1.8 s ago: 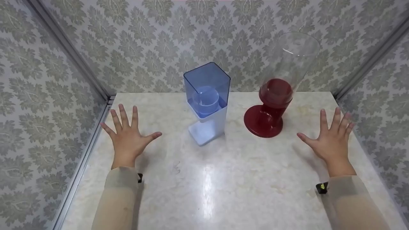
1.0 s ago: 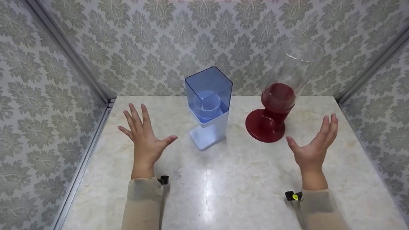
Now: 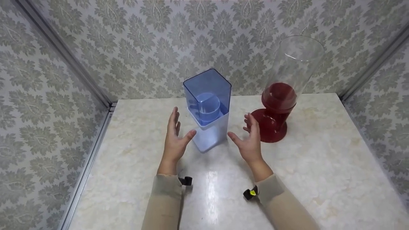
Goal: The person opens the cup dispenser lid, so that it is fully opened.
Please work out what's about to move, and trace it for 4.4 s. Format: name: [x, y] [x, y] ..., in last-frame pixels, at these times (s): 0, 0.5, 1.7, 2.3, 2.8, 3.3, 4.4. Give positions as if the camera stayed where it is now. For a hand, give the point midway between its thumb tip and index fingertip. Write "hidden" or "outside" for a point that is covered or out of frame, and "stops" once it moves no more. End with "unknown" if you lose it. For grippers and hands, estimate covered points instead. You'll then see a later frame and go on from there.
left hand: [183, 117] [188, 117] [193, 116] [194, 118] [199, 117] [202, 118] [195, 119]
right hand: [235, 122] [224, 126] [217, 128] [217, 135] [228, 107] [222, 112] [222, 119]

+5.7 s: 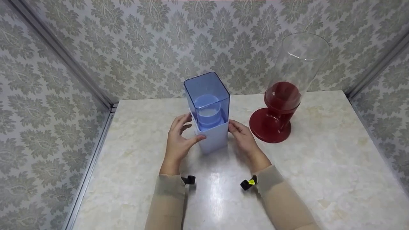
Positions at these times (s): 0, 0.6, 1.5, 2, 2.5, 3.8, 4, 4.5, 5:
light blue cup dispenser base: [210, 128] [208, 127] [211, 129] [212, 130] [216, 132] [214, 137] stops
translucent blue square lid: [207, 100] [207, 99] [211, 102] [211, 103] [214, 107] [212, 114] stops
left hand: [195, 123] [190, 122] [201, 129] [203, 128] [201, 129] [204, 123] stops
right hand: [223, 122] [217, 131] [224, 116] [225, 118] [223, 127] [214, 104] stops

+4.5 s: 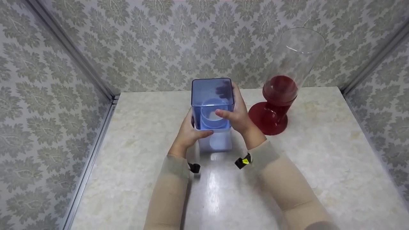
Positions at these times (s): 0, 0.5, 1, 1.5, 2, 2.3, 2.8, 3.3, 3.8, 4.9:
translucent blue square lid: [212, 104] [213, 103] [213, 104] [212, 102] [216, 87] [221, 75] [221, 70] [218, 87] [213, 95] [213, 94]
right hand: [216, 94] [217, 94] [217, 95] [217, 91] [221, 78] [228, 65] [225, 64] [222, 84] [218, 93] [215, 95]

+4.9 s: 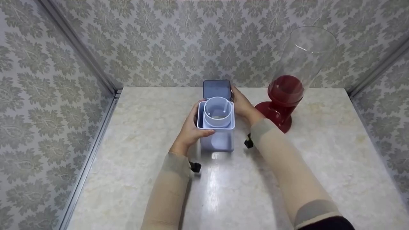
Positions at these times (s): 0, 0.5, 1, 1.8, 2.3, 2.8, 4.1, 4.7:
red cup dispenser with clear tube: [289, 84] [289, 84] [289, 84] [289, 84] [289, 84] [290, 84] [289, 95] [287, 104]
left hand: [206, 114] [206, 114] [205, 113] [234, 112] [272, 97] [275, 92] [272, 103] [270, 112]
right hand: [219, 92] [221, 92] [226, 97] [281, 115] [310, 92] [295, 83] [289, 100] [288, 107]

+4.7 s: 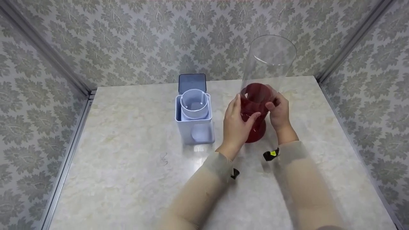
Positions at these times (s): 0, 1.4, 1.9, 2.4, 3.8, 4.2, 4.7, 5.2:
red cup dispenser with clear tube: [259, 91] [264, 99] [262, 98] [263, 98] [267, 100] stops
left hand: [245, 101] [244, 105] [252, 108] [251, 108] [245, 106] [244, 109] [255, 114] [253, 114]
right hand: [261, 95] [267, 104] [271, 92] [267, 100] [276, 110] [276, 111] [270, 103] [265, 111]

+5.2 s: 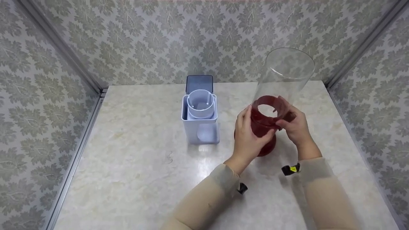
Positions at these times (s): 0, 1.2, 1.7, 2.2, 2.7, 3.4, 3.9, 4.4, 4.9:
left hand: [259, 115] [251, 113] [257, 117] [254, 116] [251, 116] [244, 108] stops
right hand: [270, 113] [269, 112] [271, 103] [266, 105] [269, 108] [267, 105] [278, 92] [272, 88] [271, 87]

